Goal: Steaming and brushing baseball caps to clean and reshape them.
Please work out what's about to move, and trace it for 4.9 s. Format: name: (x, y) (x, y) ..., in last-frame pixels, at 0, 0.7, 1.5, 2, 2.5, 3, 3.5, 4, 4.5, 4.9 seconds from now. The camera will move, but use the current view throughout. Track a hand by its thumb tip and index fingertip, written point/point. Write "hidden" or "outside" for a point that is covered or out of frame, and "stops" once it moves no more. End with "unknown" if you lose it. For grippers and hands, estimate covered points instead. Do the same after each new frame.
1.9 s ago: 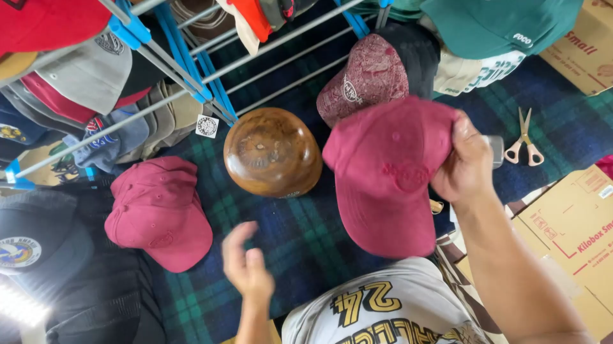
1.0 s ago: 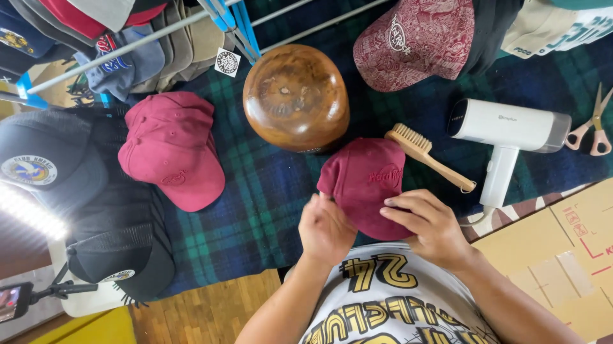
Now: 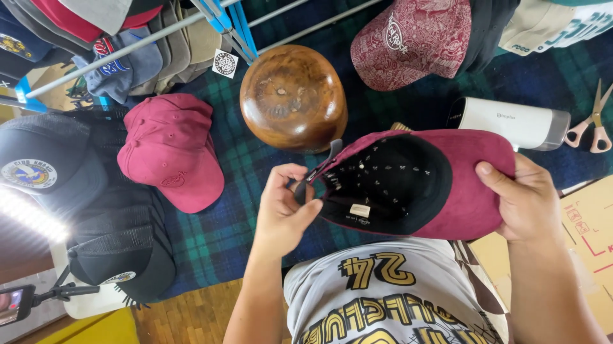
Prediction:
maroon baseball cap with embroidered logo: (407, 183) (296, 82) (293, 109) (296, 111) (300, 112) stops
wooden bristle brush: (402, 128) (402, 128) (402, 128) (402, 128) (406, 134) (411, 139) (414, 144) (368, 104) (340, 47) (324, 28)
left hand: (319, 201)/(305, 175) (218, 86)/(203, 56) (229, 123)/(221, 79) (216, 89)/(241, 58) (237, 33)/(280, 41) (213, 74)/(227, 48) (271, 156)/(258, 122) (272, 156)/(260, 121) (271, 157)/(266, 123) (273, 158)/(264, 125)
right hand: (482, 166)/(479, 147) (330, 132)/(309, 125) (318, 173)/(320, 119) (339, 77)/(326, 44) (337, 31)/(297, 40) (360, 96)/(365, 68) (419, 157)/(423, 137) (377, 116)/(375, 93) (361, 57)/(349, 35) (342, 28)/(327, 17)

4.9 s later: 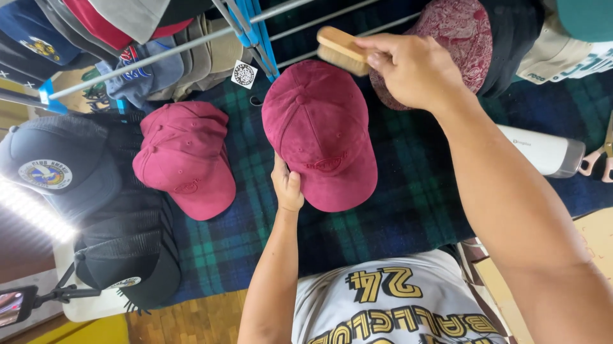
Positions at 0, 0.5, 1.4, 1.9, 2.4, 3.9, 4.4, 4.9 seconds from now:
wooden bristle brush: (356, 54) (381, 68) (353, 84) (361, 57) (389, 86) (368, 206) (300, 201) (348, 216)
left hand: (292, 174)/(283, 140) (293, 174)/(284, 140) (291, 173)/(276, 137) (291, 174)/(281, 138) (292, 174)/(282, 138) (291, 190)/(297, 175) (266, 206)/(301, 183) (255, 209)/(302, 182)
right hand: (374, 55)/(358, 43) (398, 80)/(393, 53) (368, 96)/(355, 75) (370, 51)/(358, 43) (402, 95)/(394, 76) (391, 217)/(372, 207) (328, 214)/(302, 198) (372, 230)/(346, 213)

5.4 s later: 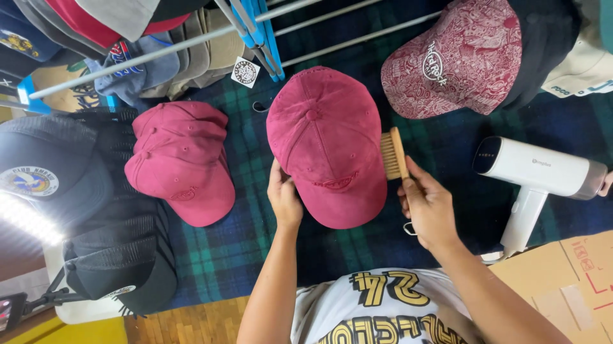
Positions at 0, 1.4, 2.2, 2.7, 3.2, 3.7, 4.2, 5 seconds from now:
wooden bristle brush: (400, 167) (282, 58) (383, 91) (448, 172) (456, 180) stops
left hand: (295, 176)/(281, 147) (318, 175)/(285, 146) (318, 176)/(288, 148) (292, 171)/(287, 147) (298, 191)/(297, 179) (298, 194)/(296, 179) (294, 192)/(290, 180) (297, 192)/(295, 176)
right hand: (408, 183)/(407, 162) (296, 42)/(275, 38) (399, 94)/(391, 79) (453, 198)/(448, 175) (384, 181)/(384, 158) (386, 182)/(384, 160) (386, 179)/(381, 155) (393, 181)/(391, 157)

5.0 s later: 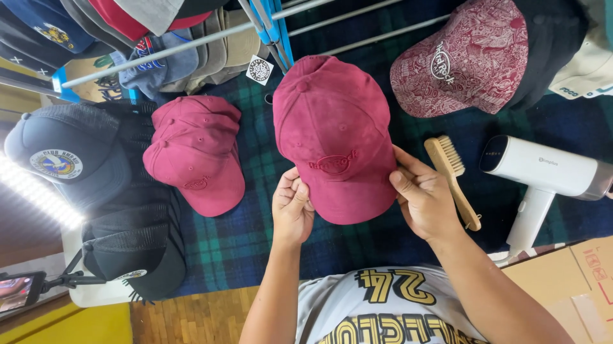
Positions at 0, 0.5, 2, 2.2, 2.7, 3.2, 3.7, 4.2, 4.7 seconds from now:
maroon baseball cap with embroidered logo: (335, 138) (409, 129) (445, 236) (449, 238) (425, 222) (412, 210) (409, 213) (425, 211) (413, 218)
left hand: (304, 186)/(302, 172) (349, 189)/(344, 166) (450, 232)/(467, 217) (436, 246)/(427, 214) (358, 204)/(376, 186) (358, 191)/(369, 182) (357, 186)/(385, 186) (417, 241)/(390, 180) (403, 232)/(412, 194)
right hand: (397, 179)/(396, 156) (441, 185)/(437, 159) (483, 242)/(462, 216) (487, 248)/(474, 224) (519, 176)/(492, 158) (474, 173)/(459, 163) (472, 172)/(451, 181) (462, 232)/(460, 214) (448, 227)/(441, 211)

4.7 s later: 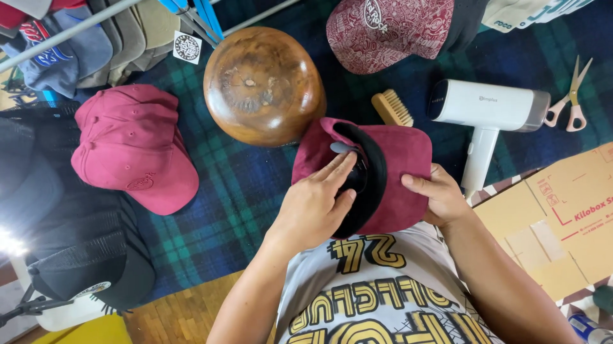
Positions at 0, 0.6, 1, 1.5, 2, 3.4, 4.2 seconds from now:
maroon baseball cap with embroidered logo: (364, 177) (317, 142) (262, 53) (256, 100) (253, 102) (266, 98) (291, 88)
left hand: (352, 192)/(356, 152) (324, 157)/(288, 98) (167, 41)/(162, 10) (197, 83)/(203, 49) (164, 45)/(217, 26) (201, 101)/(223, 68) (246, 90)/(232, 52)
right hand: (401, 180)/(394, 166) (398, 180)/(387, 160) (340, 108)/(309, 99) (284, 172)/(266, 163) (310, 57)/(294, 25) (345, 44)/(312, 31) (346, 66)/(340, 67)

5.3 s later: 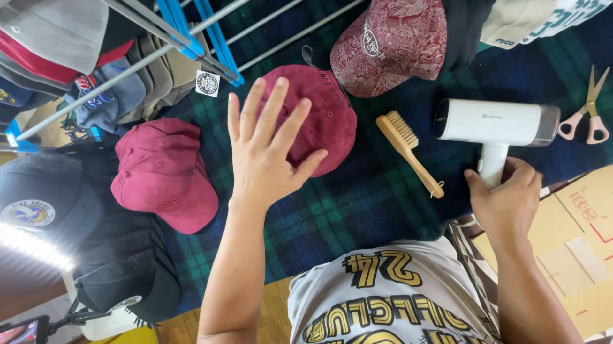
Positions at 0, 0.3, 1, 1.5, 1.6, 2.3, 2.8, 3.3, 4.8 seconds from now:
maroon baseball cap with embroidered logo: (308, 120) (308, 120) (307, 135) (300, 136) (297, 135) (306, 137) (306, 138) (303, 135) (297, 134)
white handheld steamer: (495, 127) (498, 120) (417, 185) (376, 187) (373, 186) (352, 216) (350, 217) (398, 179) (417, 151)
left hand: (327, 145)/(308, 102) (319, 125)/(320, 86) (353, 100)/(348, 83) (358, 101)/(346, 82) (358, 101)/(346, 84) (357, 96)/(343, 83) (355, 98)/(343, 84) (354, 98)/(343, 86) (346, 76)/(338, 81)
right hand: (471, 174)/(510, 163) (484, 168)/(486, 158) (407, 218)/(426, 178) (379, 244)/(403, 191) (382, 236)/(399, 190) (371, 211)/(377, 207) (371, 211)/(376, 209) (388, 199)/(394, 188) (400, 186)/(406, 162)

